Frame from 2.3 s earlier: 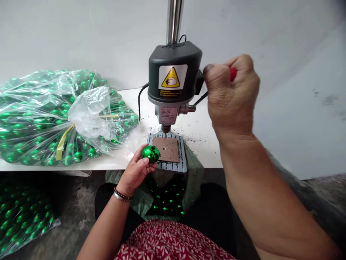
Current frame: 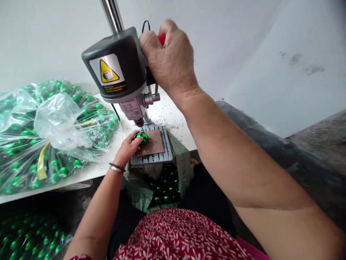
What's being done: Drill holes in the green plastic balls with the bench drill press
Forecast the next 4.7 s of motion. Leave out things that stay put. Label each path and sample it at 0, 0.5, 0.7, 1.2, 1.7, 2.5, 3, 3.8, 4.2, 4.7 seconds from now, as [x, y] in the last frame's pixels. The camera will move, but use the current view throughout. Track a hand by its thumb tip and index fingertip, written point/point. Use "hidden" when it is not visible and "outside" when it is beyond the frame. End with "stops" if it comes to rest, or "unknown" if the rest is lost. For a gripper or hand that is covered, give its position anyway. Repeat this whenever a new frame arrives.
drill press feed lever with red knob: [161, 39] [162, 39] [162, 39] [162, 41] [164, 41] [173, 94] [173, 110] [169, 55] stops
shiny green plastic ball: [141, 139] [143, 138] [139, 138] [143, 139] [148, 141] [149, 141] [149, 141] [149, 150] hidden hidden
left hand: [142, 137]/[140, 131] [147, 140]/[143, 131] [142, 137]/[139, 133] [147, 144]/[142, 133] [150, 146]/[147, 133] [153, 145]/[148, 135] [153, 145]/[148, 134] [154, 158]/[149, 141] [102, 155]/[109, 153] [111, 154]/[106, 143]
right hand: [142, 27]/[158, 46] [144, 32]/[162, 45] [143, 31]/[161, 45] [143, 33]/[161, 46] [146, 35]/[160, 47] [155, 89]/[165, 95] [158, 105]/[166, 109] [152, 56]/[160, 64] [155, 58]/[160, 64] [148, 53]/[160, 66]

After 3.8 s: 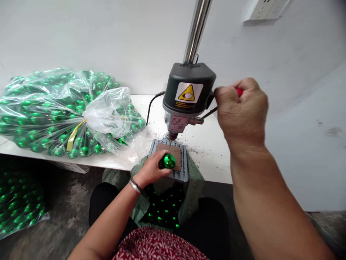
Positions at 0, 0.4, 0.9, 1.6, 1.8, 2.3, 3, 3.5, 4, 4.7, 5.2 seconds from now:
drill press feed lever with red knob: [238, 92] [241, 93] [240, 93] [240, 93] [239, 92] [237, 82] [242, 97] [232, 129] [225, 140] [236, 120] [239, 90]
shiny green plastic ball: hidden hidden [128, 146] [158, 152] [162, 150] [165, 149] [169, 152] [168, 152] [169, 152] [169, 152] [168, 169]
left hand: [170, 171]/[171, 153] [122, 148]/[128, 148] [131, 151]/[128, 139] [161, 153]/[160, 148] [166, 151]/[165, 146] [169, 153]/[165, 144] [172, 157]/[169, 145] [172, 157]/[169, 145] [172, 157]/[169, 146] [171, 158]/[168, 147] [150, 175]/[162, 162]
right hand: [220, 87]/[226, 96] [222, 89]/[224, 96] [220, 84]/[225, 97] [220, 87]/[230, 96] [220, 86]/[232, 96] [219, 76]/[233, 88] [218, 88]/[229, 99] [216, 118]/[222, 126] [213, 128]/[216, 134] [220, 109]/[223, 118] [223, 84]/[229, 97]

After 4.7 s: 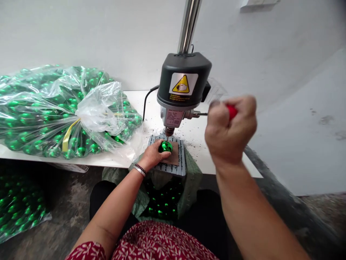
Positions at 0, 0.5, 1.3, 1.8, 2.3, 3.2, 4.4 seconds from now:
drill press feed lever with red knob: [231, 112] [234, 81] [237, 82] [236, 82] [236, 81] [234, 72] [225, 128]
shiny green plastic ball: [166, 148] [165, 165] hidden hidden hidden hidden hidden
shiny green plastic ball: hidden hidden [129, 148] [156, 156] [157, 152] [160, 144] [166, 148]
left hand: [169, 154]/[165, 143] [148, 172]/[160, 159] [131, 152]/[129, 140] [158, 163]/[158, 149] [159, 159]/[155, 146] [163, 148]/[162, 140] [169, 155]/[167, 141]
right hand: [215, 101]/[218, 110] [217, 75]/[224, 89] [220, 67]/[223, 88] [217, 73]/[226, 87] [218, 73]/[227, 86] [217, 64]/[228, 80] [210, 118]/[213, 124]

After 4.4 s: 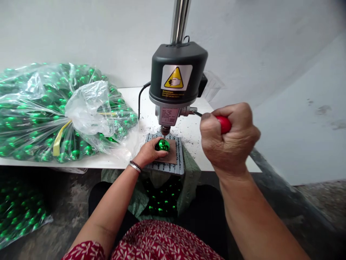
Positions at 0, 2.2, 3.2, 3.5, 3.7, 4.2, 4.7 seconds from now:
drill press feed lever with red knob: [223, 125] [235, 80] stops
shiny green plastic ball: hidden hidden [141, 158] [155, 154] [155, 151] [152, 144] [157, 145]
left hand: [166, 153]/[164, 139] [128, 137]/[122, 131] [144, 163]/[138, 148] [157, 160]/[153, 146] [156, 156]/[154, 144] [155, 145]/[150, 137] [161, 149]/[156, 137]
right hand: [206, 114]/[210, 121] [212, 73]/[219, 84] [213, 75]/[221, 86] [214, 70]/[220, 85] [213, 70]/[220, 85] [211, 73]/[222, 83] [211, 72]/[225, 82]

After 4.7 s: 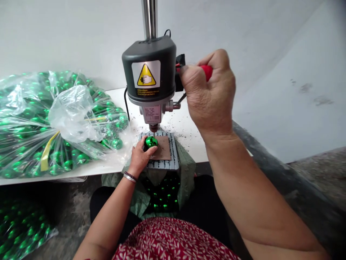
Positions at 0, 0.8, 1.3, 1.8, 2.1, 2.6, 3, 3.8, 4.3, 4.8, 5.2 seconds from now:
drill press feed lever with red knob: [206, 72] [207, 73] [207, 88] [203, 112] [200, 121] [198, 128] [207, 73] [207, 76] stops
shiny green plastic ball: [151, 144] [156, 144] [156, 145] [156, 145] [156, 145] [156, 146] [156, 154] hidden hidden hidden hidden
shiny green plastic ball: hidden hidden hidden hidden hidden hidden hidden hidden [127, 160] [146, 145] [150, 145]
left hand: [155, 147]/[149, 136] [158, 149]/[155, 138] [160, 150]/[156, 138] [160, 150]/[157, 139] [159, 150]/[156, 139] [159, 150]/[156, 140] [156, 164]/[156, 147] [122, 149]/[117, 140] [120, 158]/[123, 150] [151, 149]/[147, 140] [154, 149]/[152, 137]
right hand: [183, 67]/[198, 75] [181, 68]/[198, 76] [186, 84]/[196, 91] [189, 105]/[194, 113] [186, 113]/[190, 120] [185, 118]/[188, 122] [187, 59]/[195, 81] [186, 63]/[191, 83] [184, 62]/[195, 82] [187, 68]/[199, 79] [190, 67]/[199, 80]

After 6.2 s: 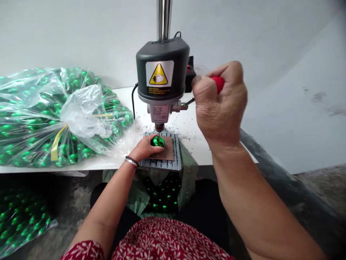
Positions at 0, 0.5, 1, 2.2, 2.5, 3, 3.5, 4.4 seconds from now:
drill press feed lever with red knob: [217, 84] [219, 88] [222, 88] [207, 128] [204, 133] [218, 87] [222, 76] [220, 79]
shiny green plastic ball: [157, 143] [159, 143] [160, 144] [160, 144] [160, 145] [158, 146] [167, 180] hidden
left hand: [162, 149]/[161, 141] [163, 151]/[161, 141] [164, 152]/[161, 137] [164, 152]/[161, 139] [165, 152]/[161, 139] [163, 153]/[159, 139] [137, 166]/[147, 160] [128, 157]/[123, 142]
right hand: [198, 73]/[208, 86] [197, 80]/[206, 90] [197, 81]/[207, 90] [192, 120]/[198, 125] [191, 126]/[195, 128] [199, 85]/[205, 95] [200, 73]/[206, 79] [196, 74]/[206, 83]

